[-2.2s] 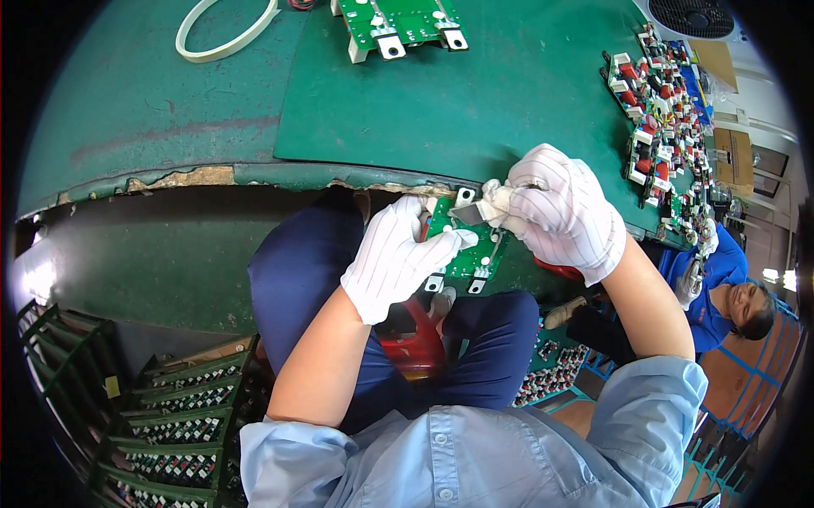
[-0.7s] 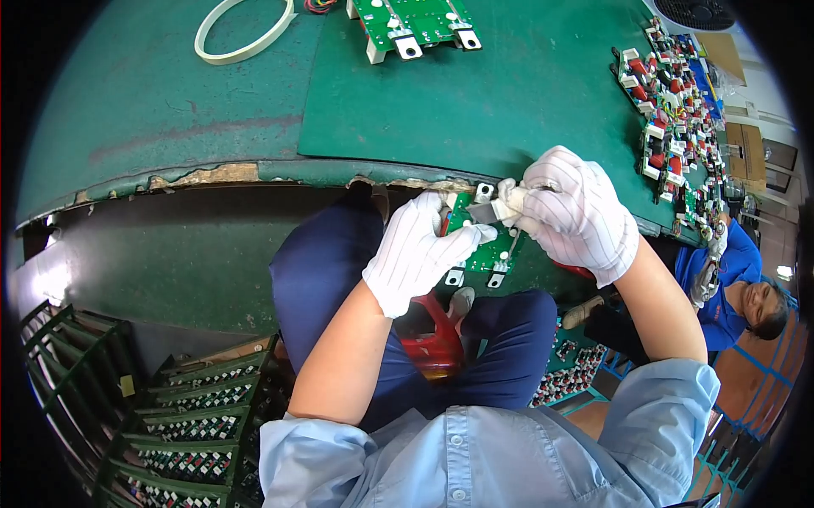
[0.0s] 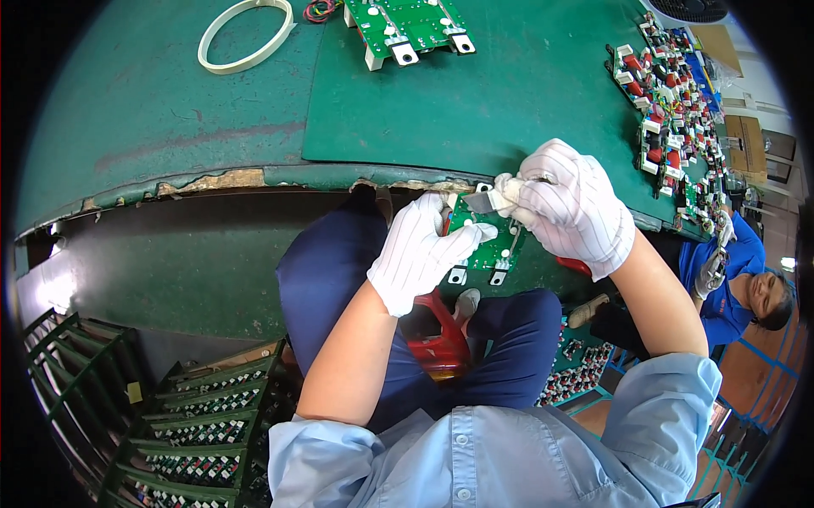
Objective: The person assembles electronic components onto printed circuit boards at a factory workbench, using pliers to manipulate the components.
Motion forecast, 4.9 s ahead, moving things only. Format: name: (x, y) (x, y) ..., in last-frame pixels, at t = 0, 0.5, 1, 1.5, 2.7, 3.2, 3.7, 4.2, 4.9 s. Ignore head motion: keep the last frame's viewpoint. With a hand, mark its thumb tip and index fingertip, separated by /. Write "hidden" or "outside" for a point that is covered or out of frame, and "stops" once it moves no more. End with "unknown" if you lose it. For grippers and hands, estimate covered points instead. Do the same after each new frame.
small metal scraper blade: (485, 202) (483, 193) (524, 164) (477, 186) (479, 191) (478, 182) (484, 189) (481, 189) (477, 182)
left hand: (476, 240)/(459, 220) (481, 239)/(463, 220) (470, 241)/(480, 233) (474, 237)/(459, 226) (471, 230)/(464, 218) (473, 231)/(470, 225) (469, 250)/(481, 237) stops
right hand: (517, 208)/(509, 192) (513, 206)/(511, 192) (549, 150)/(528, 139) (498, 179)/(493, 160) (504, 190)/(501, 170) (511, 184)/(509, 164) (507, 174)/(497, 156) (517, 178)/(509, 162) (507, 171)/(501, 154)

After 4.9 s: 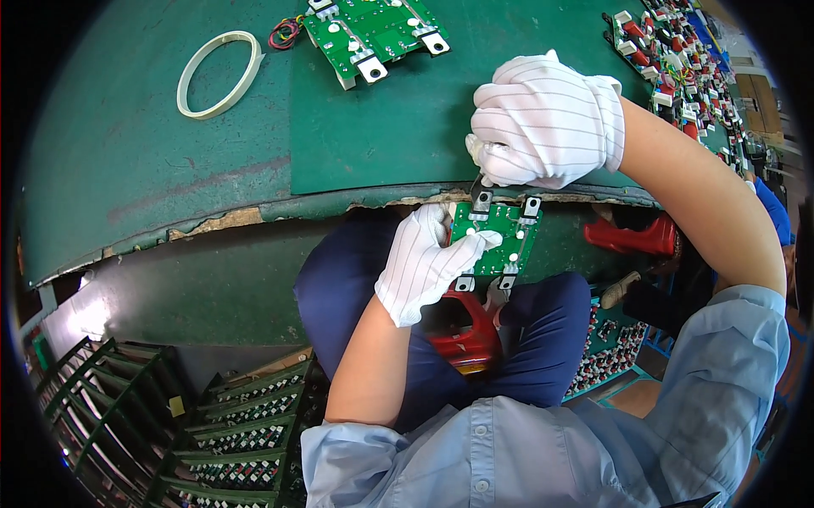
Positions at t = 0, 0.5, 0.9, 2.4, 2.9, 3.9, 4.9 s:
small metal scraper blade: (480, 183) (483, 185) (482, 192) (571, 165) (536, 180) (537, 176) (529, 183)
left hand: (484, 240)/(488, 237) (484, 252)/(490, 239) (474, 236)/(472, 223) (486, 226)/(475, 202) (473, 215)/(466, 203) (438, 190)/(463, 188) (448, 191)/(464, 198)
right hand: (511, 166)/(500, 151) (517, 174)/(507, 160) (504, 185)/(504, 171) (576, 174)/(591, 167) (551, 191)/(562, 187) (557, 186)/(560, 186) (547, 196)/(555, 191)

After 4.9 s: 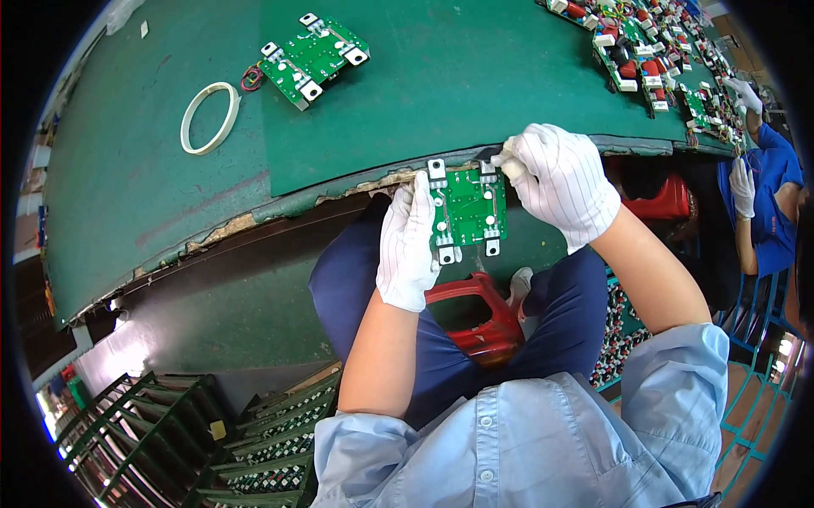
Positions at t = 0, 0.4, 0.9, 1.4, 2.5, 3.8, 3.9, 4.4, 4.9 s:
small metal scraper blade: (491, 156) (506, 157) (543, 192) (548, 232) (482, 258) (464, 267) stops
left hand: (416, 179)/(437, 184) (422, 177)/(441, 179) (412, 183)/(446, 185) (405, 178)/(453, 175) (410, 188)/(444, 179) (404, 187)/(423, 174) (405, 187)/(428, 167) (401, 189)/(432, 169) (403, 187)/(439, 171)
right hand: (512, 165)/(517, 158) (518, 165)/(531, 161) (535, 204)/(543, 201) (547, 242)/(533, 230) (483, 285)/(493, 262) (475, 288)/(481, 255) stops

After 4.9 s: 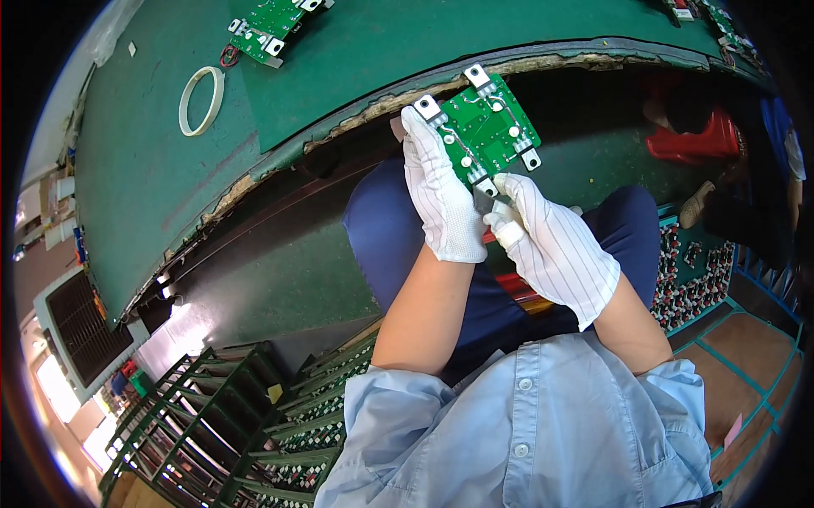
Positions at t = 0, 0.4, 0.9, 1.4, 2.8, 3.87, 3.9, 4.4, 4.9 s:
green circuit board with metal tabs: (482, 130) (483, 130) (478, 131) (478, 131) (469, 132) (571, 328) (574, 337) (578, 329) (578, 313)
small metal scraper blade: (485, 202) (485, 201) (477, 202) (475, 199) (508, 174) (650, 281) (654, 290) (643, 284) (637, 267)
left hand: (401, 122)/(445, 101) (403, 122)/(439, 102) (399, 121)/(425, 99) (399, 120)/(440, 105) (394, 110)/(428, 92) (457, 286)/(541, 277) (456, 300)/(547, 295) (515, 304)/(560, 271) (533, 292)/(544, 242)
right hand: (500, 220)/(499, 186) (501, 220)/(500, 186) (492, 219)/(490, 191) (488, 215)/(489, 193) (517, 193)/(518, 167) (626, 295)/(604, 247) (631, 306)/(610, 257) (628, 306)/(610, 276) (629, 283)/(600, 264)

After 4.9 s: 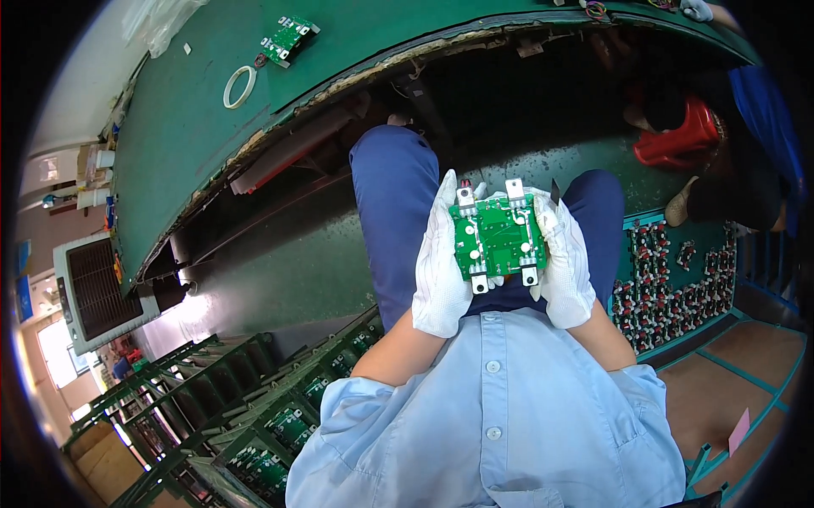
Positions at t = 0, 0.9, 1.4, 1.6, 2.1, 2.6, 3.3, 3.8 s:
green circuit board with metal tabs: (497, 236) (505, 240) (512, 229) (502, 239) (481, 188) (314, 47) (259, 16) (278, 23)
small metal scraper blade: (556, 193) (562, 198) (566, 187) (561, 201) hidden hidden hidden (310, 10)
green circuit board with metal tabs: (287, 39) (287, 39) (287, 39) (287, 39) (287, 39) (269, 25) (247, 9) (267, 19)
left hand: (438, 202)/(458, 174) (455, 205)/(470, 180) (454, 188)/(482, 174) (458, 194)/(491, 182) (440, 167)/(454, 148) (274, 53)/(270, 58) (256, 25)/(233, 25) (258, 32)/(234, 38)
right hand: (544, 203)/(520, 197) (560, 207)/(528, 199) (558, 199)/(530, 193) (532, 223)/(528, 199) (520, 200)/(522, 157) (491, 132)/(488, 112) (280, 20)/(288, 10) (288, 29)/(314, 7)

